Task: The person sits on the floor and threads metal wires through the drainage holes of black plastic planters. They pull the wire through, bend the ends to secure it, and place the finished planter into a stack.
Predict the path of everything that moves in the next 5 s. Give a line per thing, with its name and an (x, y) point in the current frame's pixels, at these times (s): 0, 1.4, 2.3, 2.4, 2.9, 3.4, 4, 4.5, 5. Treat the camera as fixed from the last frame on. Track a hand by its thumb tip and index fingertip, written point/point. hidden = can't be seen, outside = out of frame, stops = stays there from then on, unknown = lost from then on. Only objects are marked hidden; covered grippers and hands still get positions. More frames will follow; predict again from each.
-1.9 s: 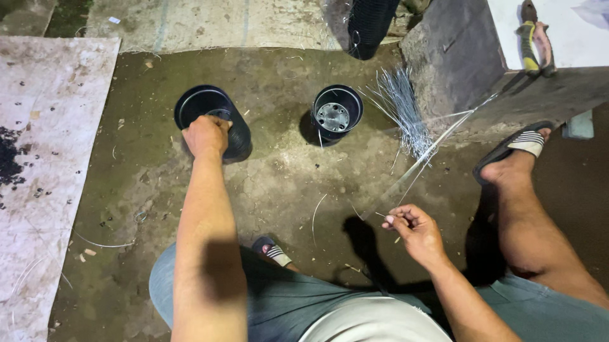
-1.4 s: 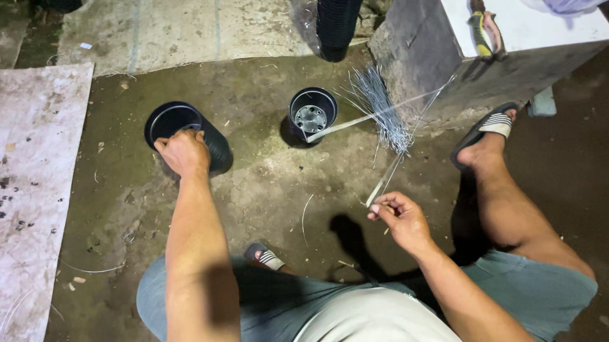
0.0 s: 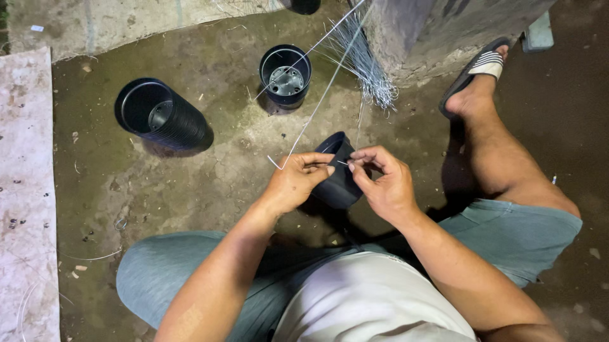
black plastic planter: (338, 173) (338, 190) (338, 183) (338, 183) (350, 202) (346, 203) (341, 208) (338, 219) (339, 220)
metal wire hanger: (338, 66) (302, 85) (346, 168) (345, 169) (332, 101) (330, 103) (339, 119) (347, 126) (362, 135)
left hand: (331, 170)/(335, 159) (341, 178)/(342, 178) (345, 194)/(347, 192) (344, 193)/(346, 192) (350, 185)/(344, 171) (349, 186)/(354, 180) (347, 180)/(345, 179) (349, 185)/(348, 182) (357, 190)/(357, 187)
right hand: (353, 166)/(355, 158) (345, 182)/(345, 156) (351, 197)/(357, 191) (350, 197)/(357, 192) (357, 190)/(353, 179) (356, 188)/(356, 187) (350, 196)/(356, 195) (347, 198)/(357, 198) (358, 218)/(356, 212)

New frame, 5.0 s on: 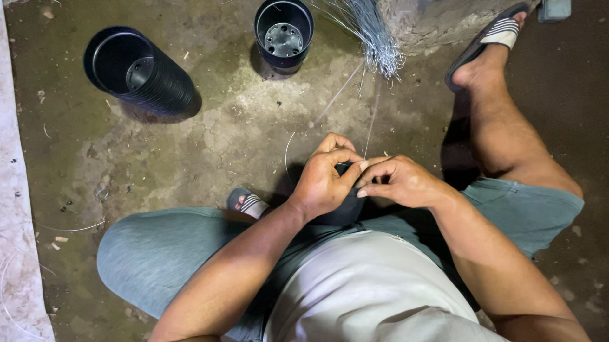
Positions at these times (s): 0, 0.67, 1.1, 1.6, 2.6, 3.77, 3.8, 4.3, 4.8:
black plastic planter: (341, 197) (350, 181) (352, 185) (359, 187) (357, 171) (351, 166) (351, 166) (351, 166) (347, 176)
metal wire hanger: (372, 105) (401, 96) (412, 92) (433, 71) (348, 56) (335, 53) (336, 53) (333, 54) (300, 81)
left hand: (363, 167)/(362, 163) (330, 135)/(317, 109) (333, 140)/(332, 138) (336, 142)/(336, 128) (354, 153)/(361, 145) (347, 147)/(350, 139) (347, 147)/(350, 139) (348, 148)/(349, 140) (351, 151)/(352, 147)
right hand: (361, 196)/(358, 188) (380, 182)/(384, 177) (387, 181)/(389, 178) (402, 178)/(406, 177) (376, 145)/(369, 136) (368, 141)/(366, 131) (368, 141)/(366, 131) (368, 142)/(367, 131) (361, 154)/(362, 139)

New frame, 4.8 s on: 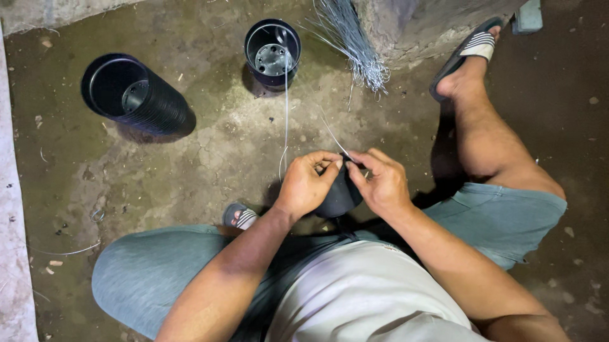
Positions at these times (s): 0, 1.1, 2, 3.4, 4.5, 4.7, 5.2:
black plastic planter: (338, 188) (334, 184) (345, 191) (335, 206) (342, 163) (340, 159) (337, 154)
metal wire hanger: (288, 100) (353, 101) (353, 99) (349, 111) (329, 160) (291, 124) (313, 132)
left hand: (341, 164)/(341, 160) (342, 182)/(345, 176) (348, 179)/(343, 163) (351, 178)/(351, 177) (301, 117)/(276, 93) (284, 107)/(276, 102) (299, 117)/(299, 114)
right hand: (349, 166)/(350, 153) (349, 184)/(351, 180) (357, 176)/(355, 174) (351, 187)/(359, 182) (346, 190)/(350, 186) (344, 190)/(343, 186) (337, 184)/(339, 177)

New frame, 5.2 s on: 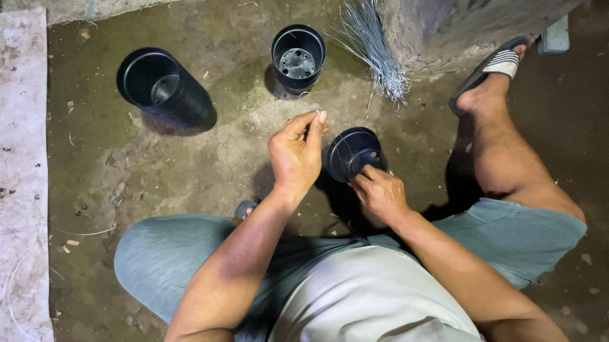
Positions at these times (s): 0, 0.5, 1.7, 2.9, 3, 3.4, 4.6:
black plastic planter: (355, 156) (324, 155) (306, 92) (295, 60) stops
left hand: (323, 115)/(323, 114) (336, 136)/(335, 128) (249, 78)/(213, 38) (265, 85)/(245, 53) (268, 87)/(248, 54) (275, 101)/(262, 69) (319, 134)/(325, 124)
right hand: (351, 186)/(354, 179) (375, 172)/(377, 154) (326, 127)/(322, 117) (355, 99)/(350, 91) (365, 97)/(359, 87) (376, 94)/(372, 81) (325, 150)/(320, 158)

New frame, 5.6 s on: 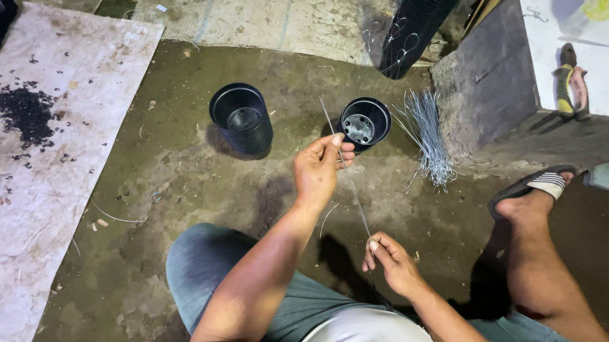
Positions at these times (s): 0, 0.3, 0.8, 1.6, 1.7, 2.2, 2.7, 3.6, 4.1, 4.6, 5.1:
metal wire hanger: (346, 173) (343, 178) (376, 152) (396, 186) (396, 187) (388, 199) (390, 185) (405, 188) (392, 176) (381, 203) (380, 190)
left hand: (337, 137)/(344, 135) (330, 136)/(339, 133) (371, 165)/(376, 165) (393, 191)/(394, 194) (392, 192)/(395, 194) (391, 203)/(393, 198) (385, 184)/(389, 179) (378, 198)/(379, 193) (373, 185)/(368, 176) (378, 189)/(382, 178) (372, 173)/(378, 167)
right hand: (373, 243)/(368, 252) (366, 250)/(362, 259) (386, 214)/(384, 199) (403, 184)/(401, 185) (402, 185)/(401, 185) (407, 205)/(405, 195) (393, 185)/(402, 184) (457, 188)/(463, 177) (409, 190)/(405, 190) (398, 199)/(394, 201) (394, 210)/(388, 208)

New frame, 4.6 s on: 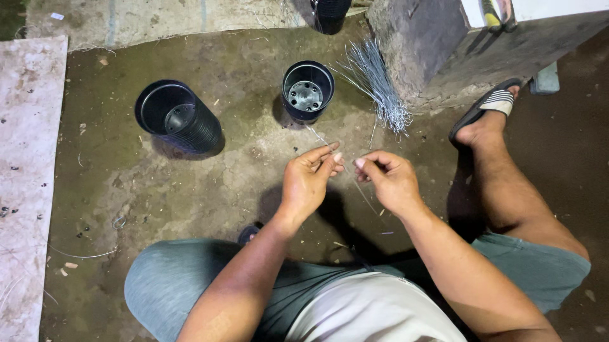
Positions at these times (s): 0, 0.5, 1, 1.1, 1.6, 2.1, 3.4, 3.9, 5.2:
black plastic planter: (166, 107) (166, 107) (166, 107) (166, 107) (166, 107) (166, 107) (153, 74) (345, 164) (368, 187)
metal wire hanger: (344, 171) (339, 158) (344, 154) (343, 154) (325, 169) (375, 189) (401, 142) (485, 92) (396, 135)
left hand: (337, 158)/(339, 146) (325, 144)/(330, 136) (317, 141)/(318, 138) (318, 140)/(318, 134) (275, 110)/(277, 104) (252, 99)/(245, 97) (183, 77)/(177, 81) (334, 132)/(330, 143) (360, 185)/(364, 172)
right hand: (360, 162)/(357, 165) (359, 174)/(353, 174) (376, 168)/(374, 164) (378, 172)/(376, 169) (368, 223)/(366, 228) (381, 221)/(376, 224) (381, 212)/(377, 211) (409, 175)/(407, 171) (384, 181)/(388, 176)

